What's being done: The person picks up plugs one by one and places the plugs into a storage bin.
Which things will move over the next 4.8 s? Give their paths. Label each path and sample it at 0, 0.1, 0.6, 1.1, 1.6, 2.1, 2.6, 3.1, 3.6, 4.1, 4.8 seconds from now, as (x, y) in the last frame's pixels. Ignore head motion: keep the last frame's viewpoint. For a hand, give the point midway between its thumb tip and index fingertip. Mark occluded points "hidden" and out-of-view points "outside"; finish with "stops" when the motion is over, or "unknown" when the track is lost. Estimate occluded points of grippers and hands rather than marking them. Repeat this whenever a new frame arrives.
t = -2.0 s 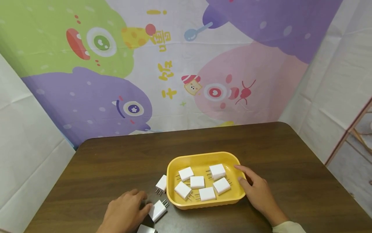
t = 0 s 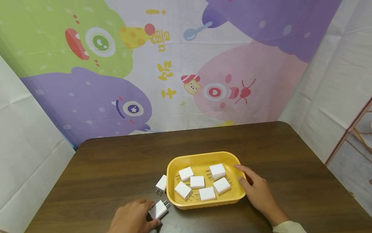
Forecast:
white plug adapter: (159, 210) (159, 210) (159, 209) (155, 205) (154, 199) (156, 191) (163, 185) (163, 181) (167, 174) (174, 171) (186, 169)
left hand: (156, 211) (157, 211) (160, 206) (156, 202) (156, 196) (157, 189) (164, 183) (164, 180) (167, 173) (174, 172) (183, 172)

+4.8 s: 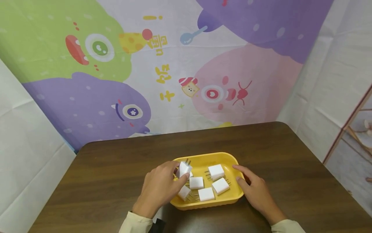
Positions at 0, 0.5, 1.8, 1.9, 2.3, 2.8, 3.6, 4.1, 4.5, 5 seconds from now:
white plug adapter: (184, 170) (189, 166) (199, 171) stops
left hand: (182, 172) (187, 166) (197, 160) (195, 157) (182, 156) (166, 165) (156, 187) (153, 201) (154, 212) (155, 226)

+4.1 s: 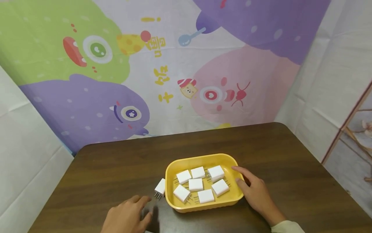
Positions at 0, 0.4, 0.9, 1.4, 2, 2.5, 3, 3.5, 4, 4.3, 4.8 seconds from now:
white plug adapter: (148, 232) (149, 231) (149, 231) (149, 232) (149, 232) (148, 228) (145, 220) (148, 206) (155, 196) (157, 194) (160, 186)
left hand: (152, 203) (153, 214) (155, 229) (155, 231) (154, 231) (152, 228) (150, 214) (153, 199) (156, 192) (159, 191) (161, 182)

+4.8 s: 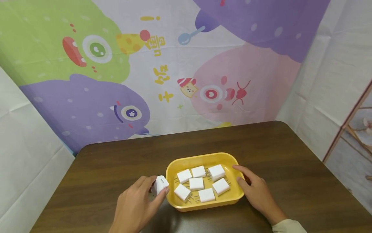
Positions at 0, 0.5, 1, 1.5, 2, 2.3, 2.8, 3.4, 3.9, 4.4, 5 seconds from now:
white plug adapter: (161, 185) (171, 176) (179, 176) (185, 172) (192, 169) (198, 170) (206, 174) (210, 186) stops
left hand: (162, 181) (173, 173) (180, 172) (186, 168) (194, 166) (197, 166) (205, 171) (208, 167) (206, 171) (192, 165) (168, 167)

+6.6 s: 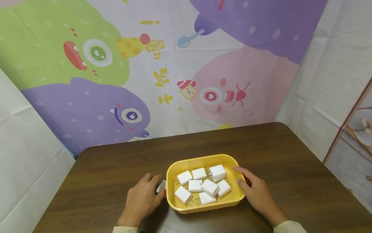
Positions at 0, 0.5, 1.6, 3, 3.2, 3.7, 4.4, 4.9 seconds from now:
white plug adapter: (161, 187) (162, 187) (164, 187) (152, 179) (151, 175) (158, 169) (183, 174) (205, 182)
left hand: (163, 179) (167, 181) (166, 182) (154, 174) (153, 170) (160, 164) (184, 168) (205, 175)

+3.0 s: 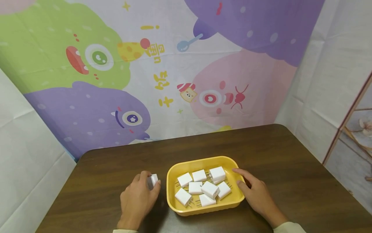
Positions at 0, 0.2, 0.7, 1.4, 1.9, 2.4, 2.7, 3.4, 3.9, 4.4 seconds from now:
white plug adapter: (152, 181) (151, 177) (158, 171) (183, 175) (205, 184) (219, 185) (231, 195) stops
left hand: (155, 176) (153, 172) (160, 165) (184, 170) (205, 177) (218, 179) (219, 175) (206, 178) (187, 179) (169, 180)

